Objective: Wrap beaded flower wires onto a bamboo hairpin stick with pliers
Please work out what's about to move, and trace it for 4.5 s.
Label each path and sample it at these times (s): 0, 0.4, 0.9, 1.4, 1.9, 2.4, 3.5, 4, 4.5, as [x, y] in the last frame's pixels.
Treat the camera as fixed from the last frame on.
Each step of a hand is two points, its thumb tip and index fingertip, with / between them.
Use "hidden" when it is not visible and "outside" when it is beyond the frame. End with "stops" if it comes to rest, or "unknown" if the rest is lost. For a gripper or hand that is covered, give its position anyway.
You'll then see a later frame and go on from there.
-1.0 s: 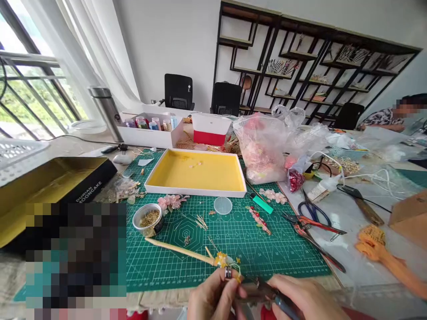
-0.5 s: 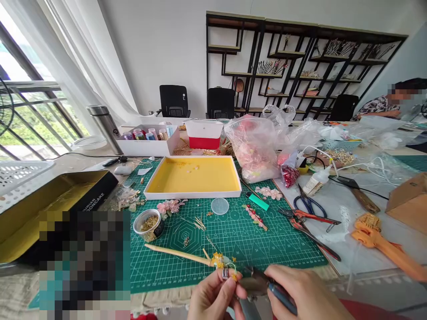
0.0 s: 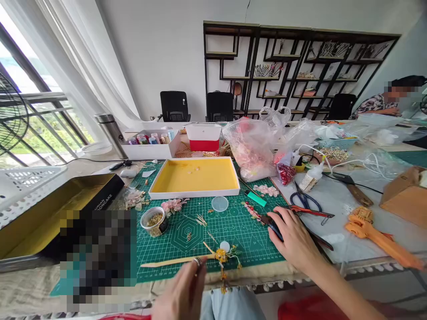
bamboo hairpin with yellow beaded flowers: [200, 258] [204, 255] [194, 246] [175, 292] [152, 294] [156, 262] [157, 246] [175, 248] [207, 252]
pliers with dark teal handles: [268, 222] [281, 229] stops
left hand: [197, 265]/[199, 255] [197, 256]/[194, 258] [178, 253]/[175, 258] [147, 303]/[130, 315] outside/[111, 315] [137, 274]/[130, 271] [141, 255]/[136, 254] [163, 253]/[156, 257] [217, 254]/[218, 245]
right hand: [271, 226]/[267, 215] [278, 226]/[274, 215] [278, 263]/[268, 251] [272, 301]/[249, 279] [242, 316]/outside [248, 254]/[219, 261] [221, 241]/[214, 251] [231, 243]/[225, 259] [244, 243]/[246, 258]

